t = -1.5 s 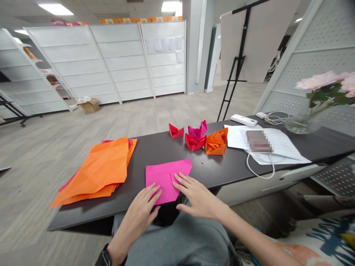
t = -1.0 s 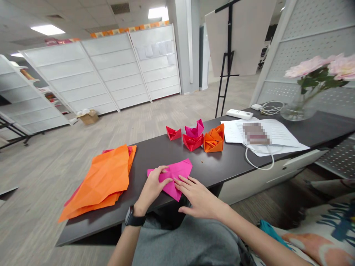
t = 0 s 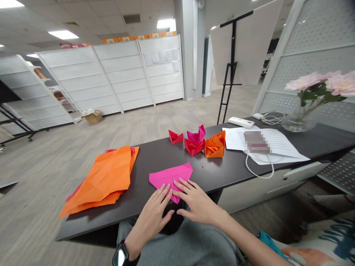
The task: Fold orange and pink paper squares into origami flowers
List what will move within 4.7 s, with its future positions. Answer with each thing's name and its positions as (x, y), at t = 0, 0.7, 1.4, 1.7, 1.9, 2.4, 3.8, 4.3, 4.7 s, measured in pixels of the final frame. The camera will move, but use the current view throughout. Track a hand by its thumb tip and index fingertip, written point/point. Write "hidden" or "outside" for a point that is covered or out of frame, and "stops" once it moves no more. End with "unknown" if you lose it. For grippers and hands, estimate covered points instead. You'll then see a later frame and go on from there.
pink paper sheet: (172, 181) (171, 180) (174, 180) (173, 183) (171, 184) (172, 183) (166, 183) (169, 184) (175, 203)
left hand: (170, 209)/(174, 191) (167, 207)/(173, 190) (165, 182)/(164, 172) (165, 183)/(164, 171) (164, 183)/(164, 173) (164, 182)/(164, 171) (166, 199)/(167, 187) (151, 205)/(151, 191) (150, 216)/(158, 211)
right hand: (178, 215)/(171, 190) (181, 219)/(168, 199) (176, 198)/(169, 201) (177, 195)/(171, 167) (176, 195)/(170, 169) (177, 195)/(169, 166) (174, 197)/(165, 185) (187, 189)/(183, 176) (197, 197)/(188, 198)

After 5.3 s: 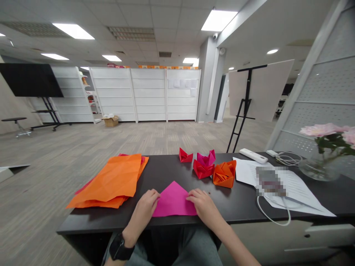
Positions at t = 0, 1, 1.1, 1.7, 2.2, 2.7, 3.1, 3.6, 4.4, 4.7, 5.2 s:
left hand: (156, 199)/(161, 200) (151, 209)/(150, 208) (151, 209)/(152, 204) (171, 228)/(178, 207) (169, 234)/(179, 209) (150, 222)/(159, 205) (162, 228)/(169, 208) (161, 212)/(164, 211) (164, 205)/(166, 204) (164, 204)/(165, 202) (153, 204)/(150, 194)
right hand: (196, 202)/(185, 200) (196, 203)/(193, 203) (196, 204)/(191, 207) (195, 214)/(189, 206) (176, 238)/(170, 212) (192, 234)/(184, 213) (192, 232)/(185, 214) (193, 211)/(191, 205) (194, 208)/(193, 200) (193, 205)/(191, 203) (194, 204)/(191, 205)

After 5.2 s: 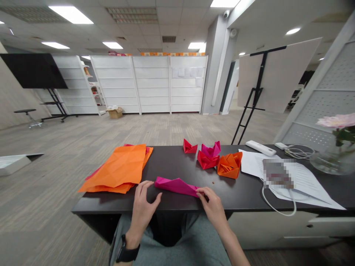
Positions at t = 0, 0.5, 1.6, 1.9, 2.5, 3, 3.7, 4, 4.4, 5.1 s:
pink paper sheet: (177, 186) (177, 190) (177, 185) (178, 198) (175, 188) (176, 189) (176, 182) stops
left hand: (158, 191)/(155, 182) (158, 192)/(160, 187) (159, 190)/(160, 189) (160, 199)/(161, 203) (161, 192)/(157, 185) (159, 191)/(157, 189) (159, 184)/(158, 182) (158, 184)/(160, 185) (158, 196)/(163, 188) (163, 199)/(163, 188)
right hand: (198, 192)/(195, 193) (197, 192)/(194, 193) (195, 190)/(192, 189) (198, 198)/(191, 202) (193, 190)/(190, 190) (195, 196)/(195, 190) (195, 186)/(194, 182) (196, 192)/(192, 190) (196, 197)/(192, 188) (193, 199)/(190, 189)

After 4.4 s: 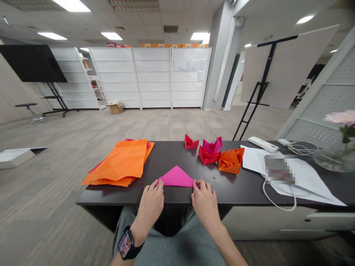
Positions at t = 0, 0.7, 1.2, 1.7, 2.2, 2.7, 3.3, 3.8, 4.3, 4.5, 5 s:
pink paper sheet: (177, 177) (177, 177) (177, 177) (177, 177) (172, 174) (175, 165) (175, 172) (177, 174) (178, 176) (178, 177) (178, 182)
left hand: (160, 190)/(164, 182) (164, 193)/(164, 182) (161, 193)/(163, 183) (160, 197)/(159, 184) (154, 190)/(154, 182) (173, 169)/(171, 174) (170, 175)/(170, 177) (172, 174)/(173, 173) (168, 177)/(171, 175) (165, 175)/(169, 174) (164, 180)/(175, 176)
right hand: (197, 191)/(193, 183) (194, 194)/(191, 184) (198, 195)/(193, 186) (198, 195)/(193, 186) (185, 182)/(184, 181) (183, 180)/(181, 186) (181, 172)/(179, 165) (184, 171)/(183, 172) (185, 174)/(186, 173) (187, 174)/(185, 172) (192, 180)/(179, 168)

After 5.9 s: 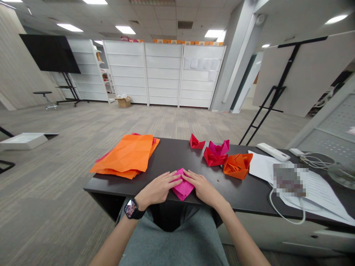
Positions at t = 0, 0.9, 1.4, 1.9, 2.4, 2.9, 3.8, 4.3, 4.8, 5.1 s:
pink paper sheet: (183, 185) (182, 172) (181, 182) (181, 184) (180, 184) (179, 183) (182, 184) (180, 180) (182, 180) (183, 178)
left hand: (167, 189)/(184, 183) (171, 168)/(173, 168) (165, 182)/(175, 180) (166, 192)/(182, 185) (174, 205)/(184, 195) (171, 180)/(172, 169) (173, 177)/(173, 173) (171, 172)/(172, 170) (172, 175)/(171, 172) (172, 178)/(177, 172)
right hand: (197, 186)/(181, 176) (193, 169)/(191, 170) (196, 184)/(183, 176) (195, 191)/(178, 180) (194, 199)/(178, 180) (194, 195)/(178, 184) (190, 179)/(188, 177) (192, 174)/(188, 172) (190, 176)/(187, 172) (191, 178)/(182, 167)

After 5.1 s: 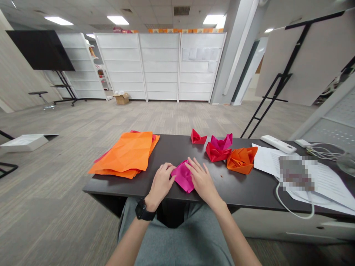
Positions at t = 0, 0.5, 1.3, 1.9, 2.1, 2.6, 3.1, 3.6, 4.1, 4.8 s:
pink paper sheet: (185, 176) (182, 179) (193, 193) (188, 170) (187, 169) (182, 180) (184, 177) (189, 179) (186, 177) (182, 191)
left hand: (174, 176)/(179, 170) (182, 192)/(189, 182) (175, 189)/(180, 180) (176, 168)/(178, 171) (175, 168)/(176, 171) (170, 174)/(174, 172) (174, 175)/(174, 166) (176, 178)/(174, 166) (162, 164)/(159, 164) (158, 190)/(150, 195)
right hand: (193, 176)/(184, 164) (190, 178)/(183, 165) (196, 207)/(190, 182) (199, 170)/(195, 168) (200, 169)/(196, 167) (198, 175)/(193, 173) (196, 173)/(190, 170) (198, 170)/(196, 166) (208, 170)/(207, 165) (199, 168)/(198, 157)

